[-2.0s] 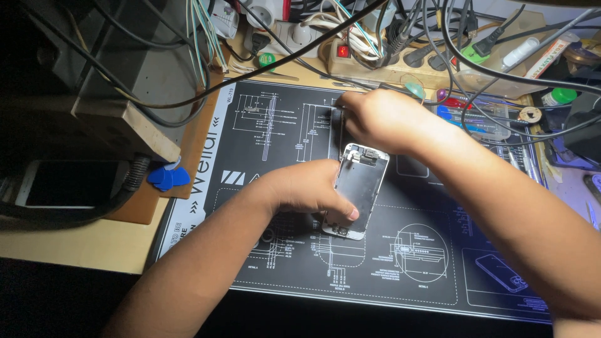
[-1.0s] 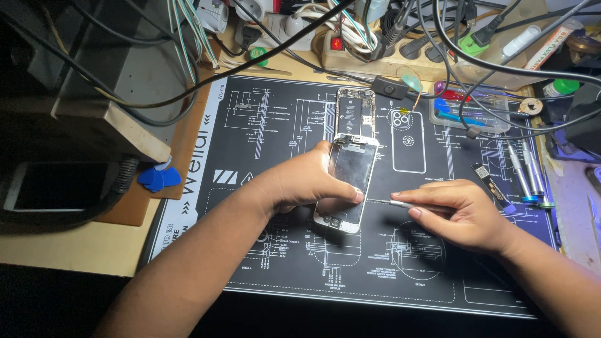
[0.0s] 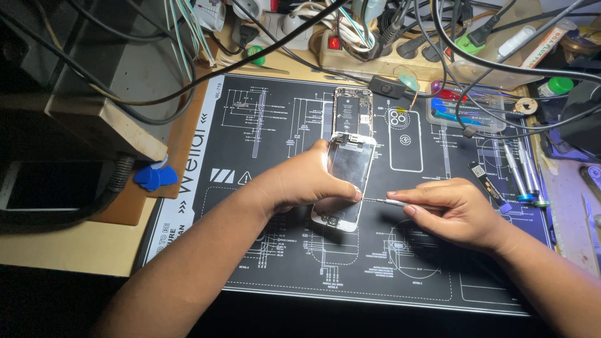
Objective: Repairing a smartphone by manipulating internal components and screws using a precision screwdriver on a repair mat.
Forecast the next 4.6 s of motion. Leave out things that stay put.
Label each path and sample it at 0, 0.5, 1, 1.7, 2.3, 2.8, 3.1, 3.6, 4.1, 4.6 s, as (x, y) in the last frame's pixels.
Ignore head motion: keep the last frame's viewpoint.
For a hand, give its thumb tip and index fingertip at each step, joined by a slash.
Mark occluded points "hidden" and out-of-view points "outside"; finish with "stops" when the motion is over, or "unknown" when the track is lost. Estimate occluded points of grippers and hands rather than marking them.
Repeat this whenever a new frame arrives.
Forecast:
silver precision screwdriver with red cap: (405, 204) (404, 203) (405, 203) (405, 203) (406, 202) (407, 203) (406, 199) (415, 197) stops
left hand: (361, 197)/(329, 151) (359, 198)/(324, 146) (361, 196)/(333, 155) (361, 196)/(327, 154) (362, 193)/(330, 159) (360, 195)/(324, 153) (365, 190)/(340, 158) (367, 188)/(357, 184) stops
right hand: (407, 211)/(389, 195) (406, 208)/(388, 194) (408, 209)/(390, 195) (407, 209)/(391, 195) (405, 209)/(389, 198) (399, 206)/(389, 197) (407, 198)/(392, 197) (414, 201)/(402, 195) (413, 207)/(404, 195) (414, 211)/(399, 193)

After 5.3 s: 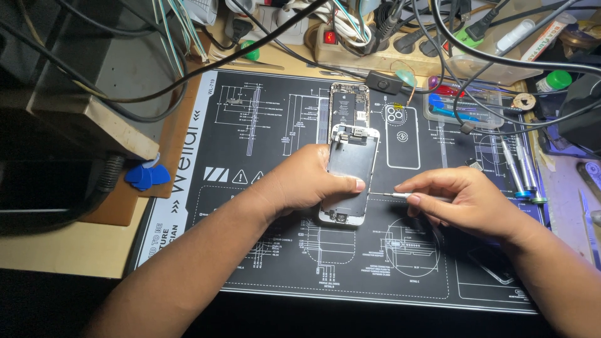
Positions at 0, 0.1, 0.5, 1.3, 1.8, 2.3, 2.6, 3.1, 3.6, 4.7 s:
white-framed phone display assembly: (349, 175) (350, 175) (350, 175) (350, 175) (351, 188) (349, 189) stops
silver precision screwdriver with red cap: (413, 196) (416, 196) (416, 195) (429, 188) (411, 139) (341, 98) (332, 100) hidden hidden (418, 158)
left hand: (364, 187)/(357, 182) (364, 187)/(354, 182) (364, 186)/(356, 179) (364, 187)/(353, 182) (361, 203)/(351, 198) (356, 211)/(357, 195) (355, 209)/(354, 193) (356, 210)/(353, 195) (356, 214)/(355, 198) (364, 192)/(354, 180)
right hand: (412, 202)/(397, 194) (412, 204)/(396, 189) (411, 208)/(398, 188) (427, 197)/(412, 184) (417, 149)/(401, 126) (338, 98)/(325, 84) (325, 104)/(313, 91) (331, 111)/(309, 100) (330, 117)/(303, 98) (425, 170)/(403, 150)

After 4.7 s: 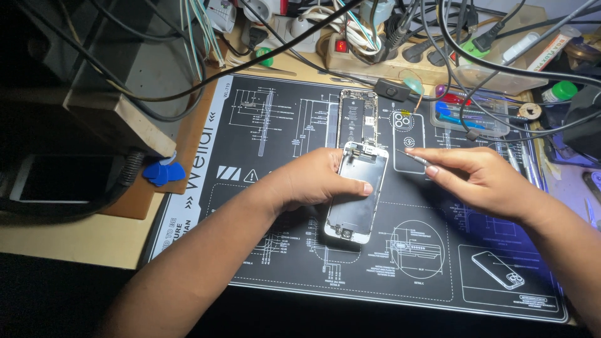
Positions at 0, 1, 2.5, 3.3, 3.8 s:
silver precision screwdriver with red cap: (424, 162) (419, 196) (415, 196) (419, 194) (419, 194)
right hand: (432, 173)/(411, 154) (420, 202)/(403, 189) (415, 201)/(399, 192) (413, 206)/(402, 189) (416, 202)/(400, 184)

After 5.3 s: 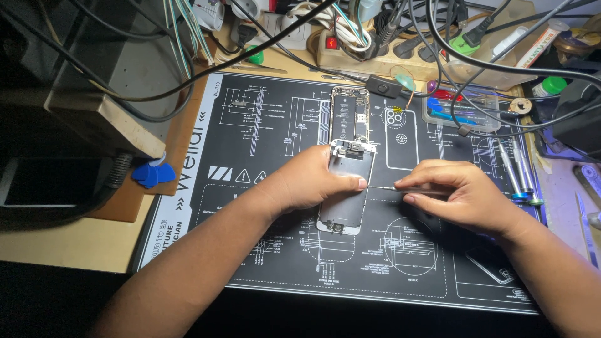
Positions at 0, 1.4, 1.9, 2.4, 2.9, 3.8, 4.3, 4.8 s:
white-framed phone display assembly: (347, 187) (346, 189) (345, 191) (345, 191) (345, 192) (345, 192) (351, 201) (357, 213)
silver precision screwdriver with red cap: (413, 190) (335, 114) hidden hidden hidden (393, 127) (427, 138) (446, 150)
left hand: (367, 184)/(353, 175) (360, 189)/(355, 180) (361, 186)/(358, 178) (361, 188)/(357, 179) (362, 190)/(358, 178) (361, 177)/(350, 180) (359, 187)/(355, 155) (365, 197)/(365, 166)
right hand: (408, 200)/(397, 190) (337, 113)/(326, 106) (326, 113)/(314, 108) (336, 120)/(316, 110) (333, 122)/(304, 109) (391, 127)/(385, 127) (441, 153)/(438, 140) (443, 155)/(435, 148)

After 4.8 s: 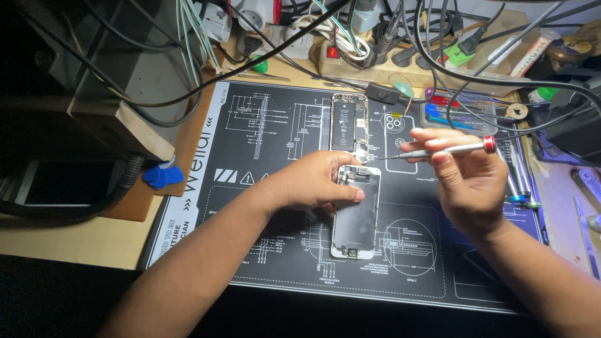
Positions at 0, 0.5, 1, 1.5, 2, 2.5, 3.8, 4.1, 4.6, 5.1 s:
white-framed phone display assembly: (356, 212) (356, 220) stops
silver precision screwdriver with red cap: (439, 151) (419, 184) (410, 182) (417, 178) (411, 186) (411, 184) (415, 180) (412, 178) (424, 178) (407, 135)
left hand: (363, 197)/(364, 168) (363, 210)/(359, 191) (360, 212)/(363, 193) (360, 213)/(363, 192) (360, 213)/(363, 193) (361, 212)/(363, 192) (360, 213)/(363, 192) (360, 212)/(363, 190) (363, 214)/(364, 189) (362, 211)/(361, 197)
right hand: (436, 156)/(429, 149) (406, 191)/(453, 184) (399, 192)/(445, 170) (405, 190)/(452, 163) (394, 197)/(440, 176) (399, 196)/(442, 181) (400, 192)/(449, 171) (395, 191)/(449, 165) (403, 186)/(479, 169) (378, 135)/(387, 133)

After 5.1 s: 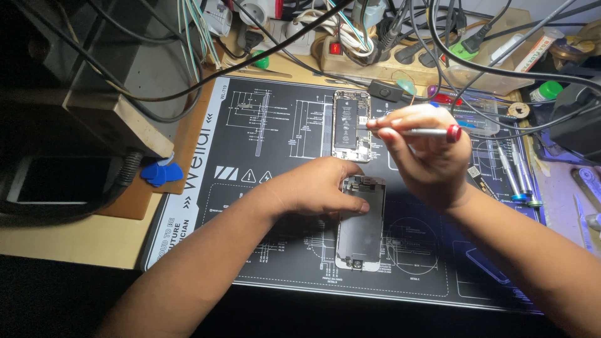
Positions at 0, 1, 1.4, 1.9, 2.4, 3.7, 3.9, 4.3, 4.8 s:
silver precision screwdriver with red cap: (416, 132) (355, 113) (351, 120) (348, 139) (359, 131) (420, 176) (418, 177) (417, 173) (409, 173)
right hand: (385, 132)/(395, 130) (336, 115)/(337, 115) (332, 118)/(334, 118) (327, 133)/(331, 128) (336, 127)/(333, 120) (394, 182)/(454, 181) (394, 183)/(452, 180) (395, 185)/(450, 168) (393, 186)/(438, 165)

